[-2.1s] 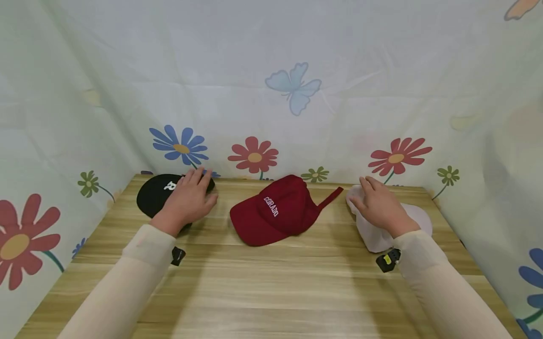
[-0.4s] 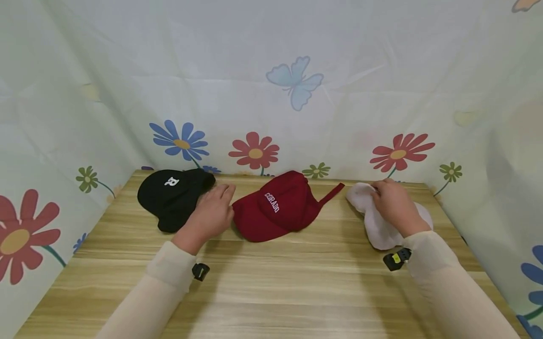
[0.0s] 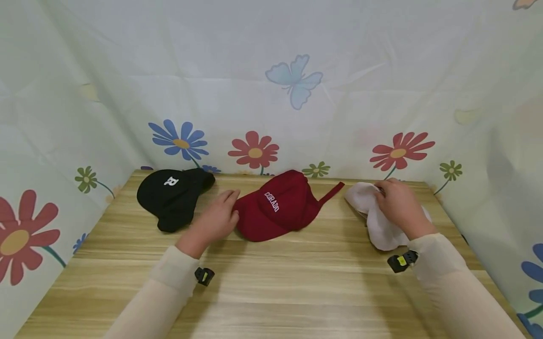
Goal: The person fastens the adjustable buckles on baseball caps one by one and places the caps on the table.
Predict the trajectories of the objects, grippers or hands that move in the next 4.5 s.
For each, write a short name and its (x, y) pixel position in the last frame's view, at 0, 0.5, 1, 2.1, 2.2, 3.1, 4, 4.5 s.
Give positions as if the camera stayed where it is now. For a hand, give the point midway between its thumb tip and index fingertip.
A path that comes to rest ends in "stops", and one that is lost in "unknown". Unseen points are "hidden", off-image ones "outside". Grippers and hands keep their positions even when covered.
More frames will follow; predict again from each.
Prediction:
pale pink baseball cap: (382, 218) (379, 219) (375, 220) (360, 231) (359, 232) (359, 243) (363, 241) (367, 239)
left hand: (235, 200) (244, 204) (262, 209) (302, 226) (304, 226) (311, 224) (317, 223) (323, 218)
right hand: (366, 189) (367, 192) (364, 194) (354, 211) (354, 214) (359, 222) (395, 259) (379, 283)

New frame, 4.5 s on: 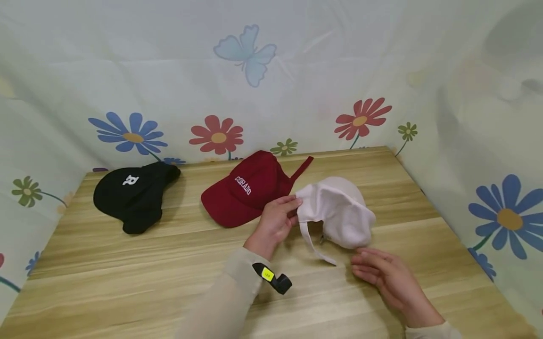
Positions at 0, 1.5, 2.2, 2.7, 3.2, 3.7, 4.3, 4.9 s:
pale pink baseball cap: (337, 212) (327, 210) (309, 183) (275, 138) (261, 177) (265, 213) (263, 219) (259, 207)
left hand: (294, 198) (273, 200) (252, 177) (216, 142) (205, 184) (218, 224) (218, 236) (215, 229)
right hand: (350, 250) (356, 233) (347, 188) (318, 147) (298, 179) (300, 213) (299, 227) (298, 218)

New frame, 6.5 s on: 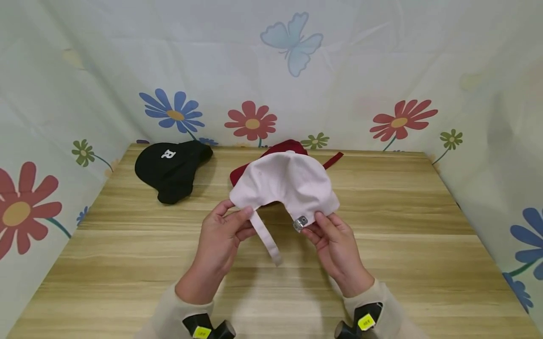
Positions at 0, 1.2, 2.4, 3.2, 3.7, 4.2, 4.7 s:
pale pink baseball cap: (286, 184) (289, 186) (284, 177) (276, 178) (275, 178) stops
left hand: (246, 206) (259, 206) (264, 210) (273, 210) (271, 204) stops
right hand: (309, 211) (320, 218) (305, 208) (288, 213) (291, 218) (277, 211) (276, 215)

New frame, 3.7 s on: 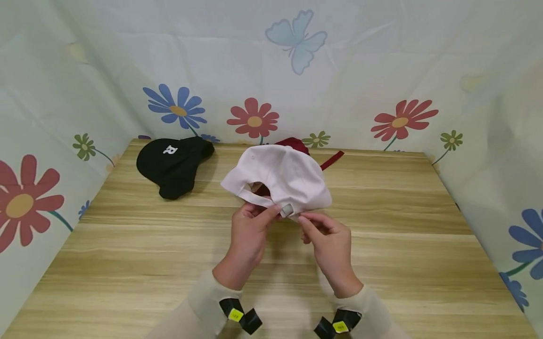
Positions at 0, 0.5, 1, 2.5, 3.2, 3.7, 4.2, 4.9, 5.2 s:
pale pink baseball cap: (277, 175) (276, 175) (275, 179) (270, 181) (268, 184) (274, 179) (276, 173) (278, 169) (279, 166)
left hand: (273, 202) (271, 200) (270, 200) (251, 190) (254, 204) (246, 221) (251, 214) (251, 207) (250, 188)
right hand: (293, 216) (280, 208) (278, 212) (281, 200) (283, 197) (291, 190) (294, 189) (299, 187) (298, 184)

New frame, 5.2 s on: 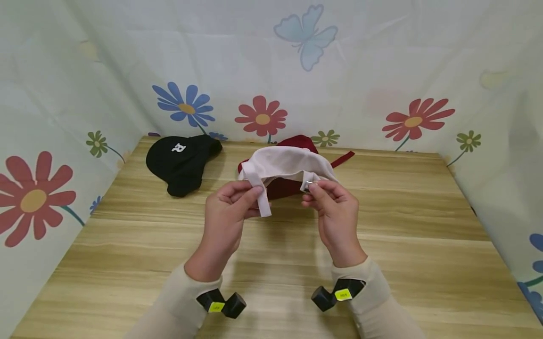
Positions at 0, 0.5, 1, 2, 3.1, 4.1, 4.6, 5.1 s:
pale pink baseball cap: (286, 166) (284, 164) (279, 172) (273, 174) stops
left hand: (256, 188) (258, 181) (260, 182) (263, 182) (267, 192) (269, 195) (276, 187) (279, 189)
right hand: (306, 185) (302, 183) (294, 190) (291, 191) (290, 189) (287, 192) stops

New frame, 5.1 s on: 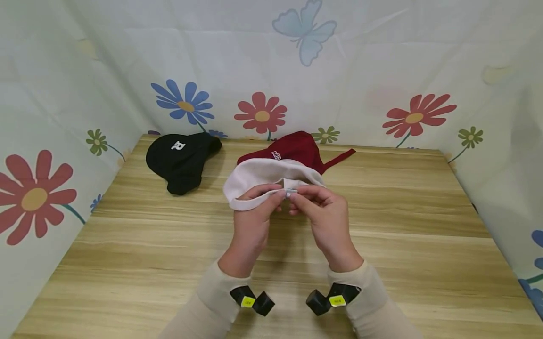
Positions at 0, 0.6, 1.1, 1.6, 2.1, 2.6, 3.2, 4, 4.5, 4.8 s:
pale pink baseball cap: (272, 177) (272, 178) (272, 178) (272, 179) (272, 180) (274, 180) (273, 180) (277, 177) (280, 170) (281, 165)
left hand: (278, 188) (280, 190) (280, 190) (282, 192) (287, 194) (286, 195) (282, 192) (262, 187) (247, 179) (244, 169)
right hand: (286, 191) (291, 189) (290, 190) (288, 195) (293, 195) (292, 198) (296, 200) (304, 188) (309, 184) (312, 186)

